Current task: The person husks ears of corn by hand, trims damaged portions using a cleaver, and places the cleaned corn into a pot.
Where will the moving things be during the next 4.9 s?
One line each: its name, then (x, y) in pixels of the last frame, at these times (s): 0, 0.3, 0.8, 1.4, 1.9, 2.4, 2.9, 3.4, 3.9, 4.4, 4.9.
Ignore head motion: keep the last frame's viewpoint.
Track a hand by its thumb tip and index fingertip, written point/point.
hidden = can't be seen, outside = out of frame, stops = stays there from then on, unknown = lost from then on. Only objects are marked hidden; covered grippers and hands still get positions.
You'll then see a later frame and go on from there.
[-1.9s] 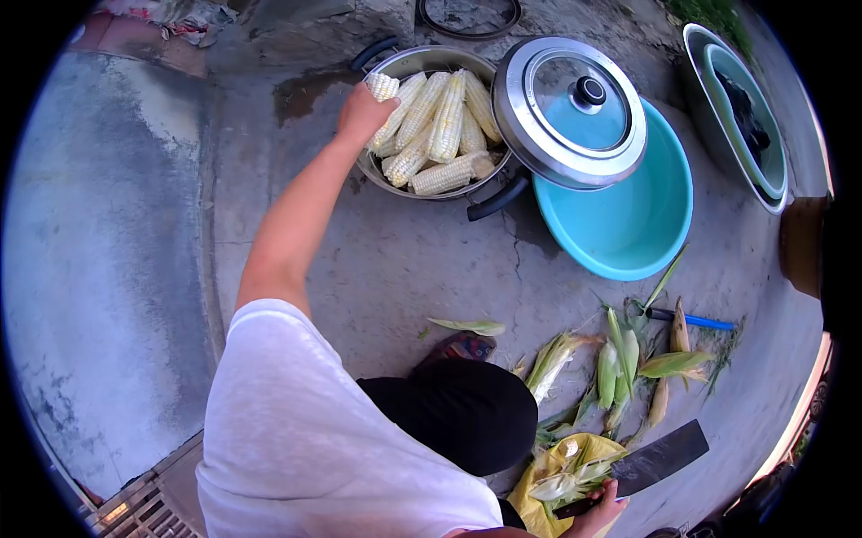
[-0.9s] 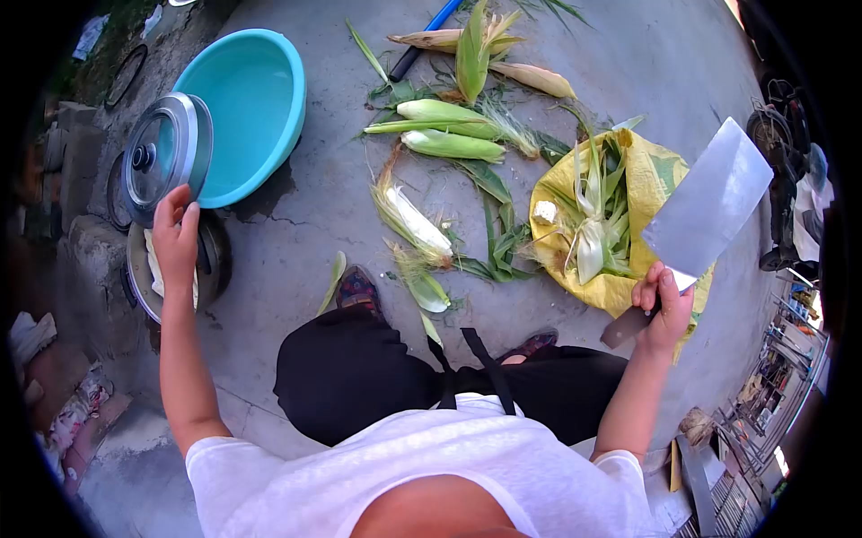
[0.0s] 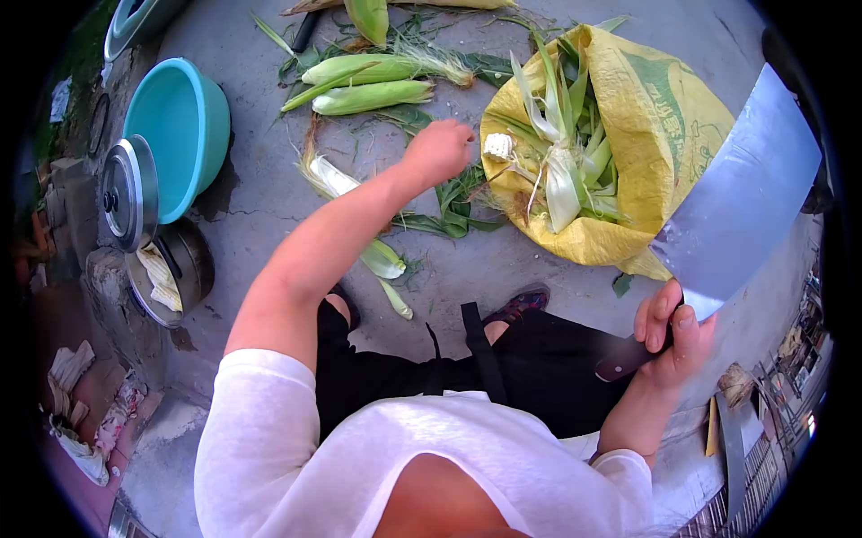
steel cleaver with dark handle: (727, 215) (734, 216) (736, 207) (734, 200) (557, 211) (528, 282) (512, 299) (559, 213) (593, 169) (636, 147) (714, 188)
short chunk of white corn: (498, 147) (505, 145) (574, 154) (633, 233) (610, 169) (628, 201) (638, 220) (624, 186) (583, 175) (594, 169) (622, 212)
left hand: (466, 148)/(466, 139) (510, 156)/(485, 135) (549, 157)/(578, 135) (637, 265)/(641, 225) (610, 158)/(624, 148) (638, 207)/(642, 179) (658, 224)/(654, 191) (614, 180)/(629, 167) (601, 196)/(596, 173) (614, 192)/(603, 158) (628, 260)/(633, 179)
right hand: (695, 308)/(673, 296) (693, 312)/(668, 311) (656, 300)/(676, 265) (672, 262)/(692, 230) (612, 319)/(656, 286) (619, 321)/(654, 299) (619, 315)/(648, 293) (619, 289)/(648, 258) (608, 248)/(620, 221) (619, 244)/(628, 224) (642, 243)/(662, 212)

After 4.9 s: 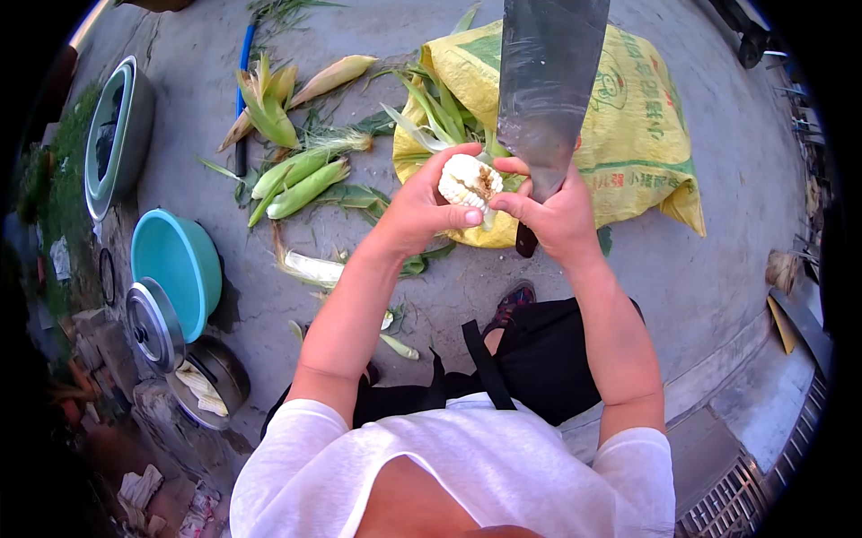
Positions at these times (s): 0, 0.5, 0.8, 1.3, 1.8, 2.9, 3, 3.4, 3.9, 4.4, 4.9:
steel cleaver with dark handle: (545, 101) (514, 99) (525, 92) (522, 88) (447, 118) (311, 161) (317, 158) (288, 160) (367, 116) (524, 90) (471, 137)
short chunk of white corn: (469, 182) (466, 186) (446, 196) (286, 260) (191, 409) (199, 369) hidden hidden hidden hidden hidden
small corn piece with brown spot: hidden hidden (488, 170) (503, 154) (446, 157) (331, 190) (337, 187) (313, 216) (375, 240) (390, 201) (398, 174)
left hand: (485, 216)/(476, 149) (480, 229)/(470, 149) (436, 235)/(460, 155) (275, 302)/(305, 204) (200, 421)/(182, 400) (191, 372)/(191, 366) (195, 375)/(194, 369) (163, 367)/(159, 351) (383, 269)/(340, 184) (386, 229)/(421, 159) (402, 212)/(443, 161)
right hand: (498, 196)/(517, 157) (492, 199)/(507, 161) (512, 178)/(516, 166) (530, 163)/(523, 159) (465, 158)/(456, 162) (329, 189)/(343, 193) (339, 191)/(352, 194) (315, 227)/(329, 219) (387, 255)/(403, 209) (529, 220)/(530, 200) (531, 243)/(527, 198)

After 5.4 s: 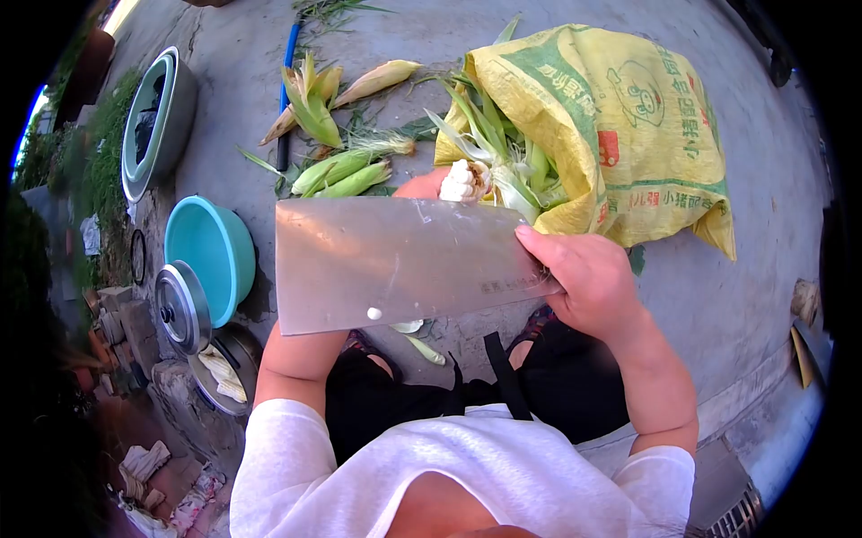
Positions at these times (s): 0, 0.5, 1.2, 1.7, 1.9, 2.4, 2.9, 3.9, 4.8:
steel cleaver with dark handle: (411, 258) (418, 228) (432, 231) (438, 199) (444, 197) (483, 156) (483, 153) (472, 162) (551, 103)
small corn piece with brown spot: (465, 182) (469, 172) (474, 173) (479, 165) (483, 166) (495, 155) (498, 149) (496, 161) (509, 164)
left hand: (471, 196)/(486, 180) (461, 188)/(476, 164) (466, 197)/(471, 167) (484, 203)/(485, 170) (486, 202)/(487, 180) (504, 178)/(499, 187) (511, 173)/(506, 186) (508, 186)/(501, 196) (513, 178)/(515, 187)
right hand: (537, 275)/(526, 232) (538, 266)/(528, 219) (532, 250)/(522, 210) (535, 246)/(522, 202) (537, 242)/(524, 201) (535, 222)/(534, 189) (530, 214)/(529, 185) (532, 216)/(528, 193) (561, 183)/(559, 167)

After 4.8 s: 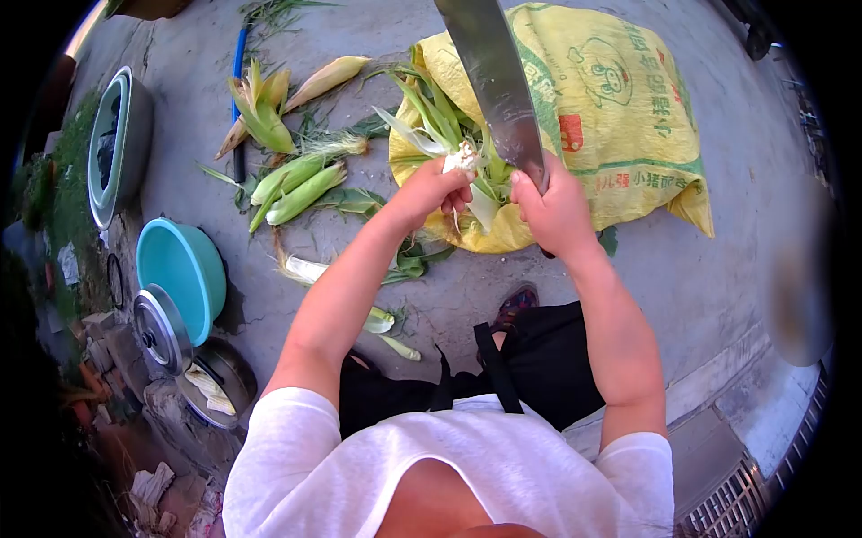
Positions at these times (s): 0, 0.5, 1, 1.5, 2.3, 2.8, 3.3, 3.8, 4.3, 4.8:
steel cleaver with dark handle: (501, 94) (418, 166) (438, 171) (452, 160) (475, 130) (410, 161) (310, 170) (292, 202) (314, 191) (210, 234)
small corn piece with brown spot: (462, 160) (463, 159) (461, 164) (478, 156) (294, 244) (198, 396) (198, 394) (196, 384) hidden hidden
left hand: (467, 176)/(470, 183) (467, 190)/(457, 189) (459, 188)/(453, 199) (479, 177)/(481, 189) (243, 259)/(372, 207) (198, 401)/(198, 384) (198, 394)/(202, 397) (197, 387)/(198, 381) (227, 324)/(227, 314) (270, 301)/(273, 290)
right hand: (515, 181)/(513, 162) (493, 219)/(488, 188) (510, 225)/(505, 199) (513, 218)/(514, 190) (491, 206)/(495, 202) (441, 216)/(448, 217) (341, 209)/(347, 221) (322, 240)/(329, 247) (351, 250)/(360, 256) (256, 287)/(226, 249)

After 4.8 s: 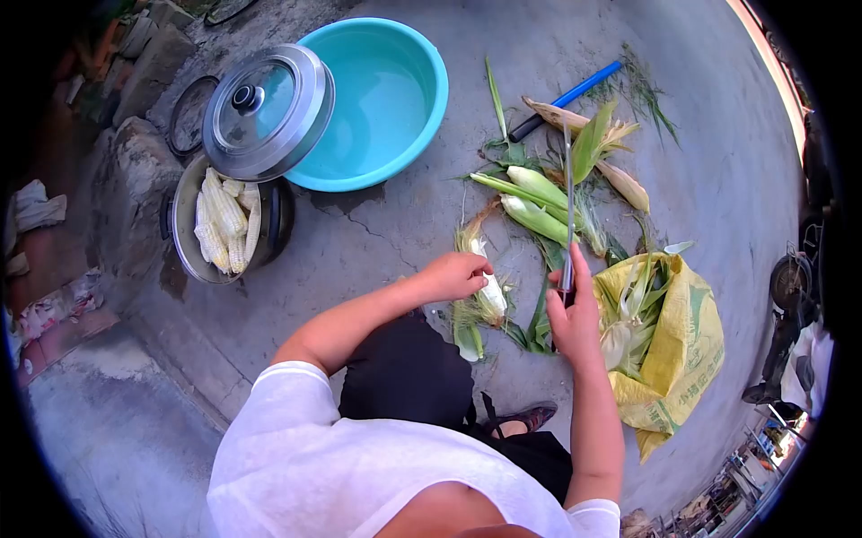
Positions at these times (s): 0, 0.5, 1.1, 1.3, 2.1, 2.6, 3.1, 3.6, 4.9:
steel cleaver with dark handle: (568, 208) (407, 62) (407, 76) stops
ear of corn: (536, 219) (536, 219) (536, 219) (536, 219) (536, 230) (616, 301) (654, 302) (653, 311) (630, 292)
left hand: (483, 279)/(486, 269) (414, 260)/(419, 255) (485, 245)/(485, 241) (537, 240)/(539, 233) (531, 239)/(539, 223) (596, 333)/(608, 295) (652, 333)/(654, 296) (660, 337)/(657, 307) (679, 279)/(663, 292)
right hand: (552, 296)/(575, 246) (398, 120)/(399, 87) (497, 256)/(514, 231) (543, 311)/(553, 296) (553, 339)/(559, 326) (646, 317)/(638, 303) (674, 332)/(674, 321) (657, 340)/(657, 334) (655, 342)/(648, 318)

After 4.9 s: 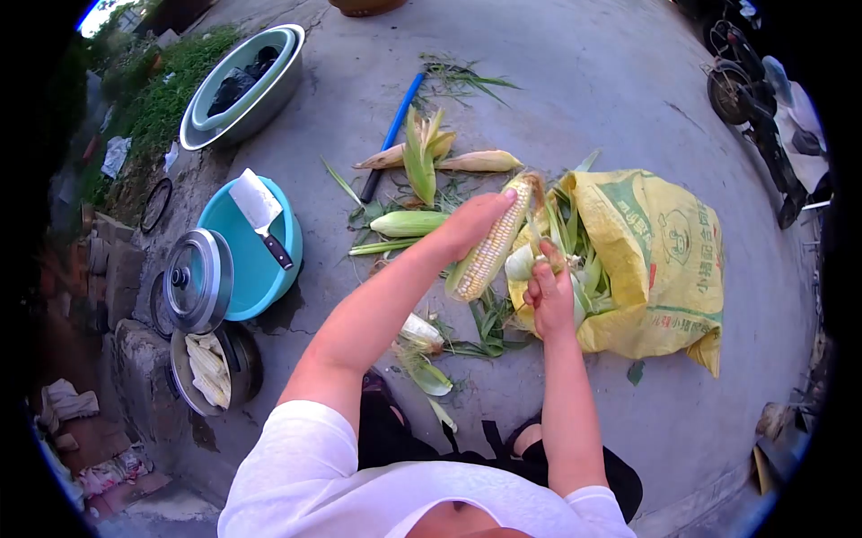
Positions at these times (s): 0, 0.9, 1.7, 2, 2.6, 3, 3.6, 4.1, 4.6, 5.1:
ear of corn: (490, 242) (512, 281) (512, 295) (513, 290) (528, 244) (456, 200) (432, 172) (433, 198) (463, 213) (498, 217)
bunch of green corn husk: hidden hidden hidden hidden (533, 276) (499, 272) (563, 265) (594, 264) (582, 250) (582, 250)
left hand: (509, 191)/(516, 215) (520, 240)/(532, 260) (536, 269)/(527, 283) (548, 294)/(533, 264) (536, 245)/(533, 235) (429, 152)/(459, 173) (376, 109)/(422, 121) (393, 127)/(433, 145) (406, 134)/(455, 152) (476, 165)/(485, 166)
right hand: (543, 262)/(541, 248) (553, 257)/(541, 255) (568, 261)/(536, 265) (580, 255)/(552, 257) (580, 255)/(566, 260) (557, 267)/(547, 300) (591, 266)/(583, 284) (589, 294)/(594, 292) (559, 314)/(568, 278) (531, 293)/(563, 281)

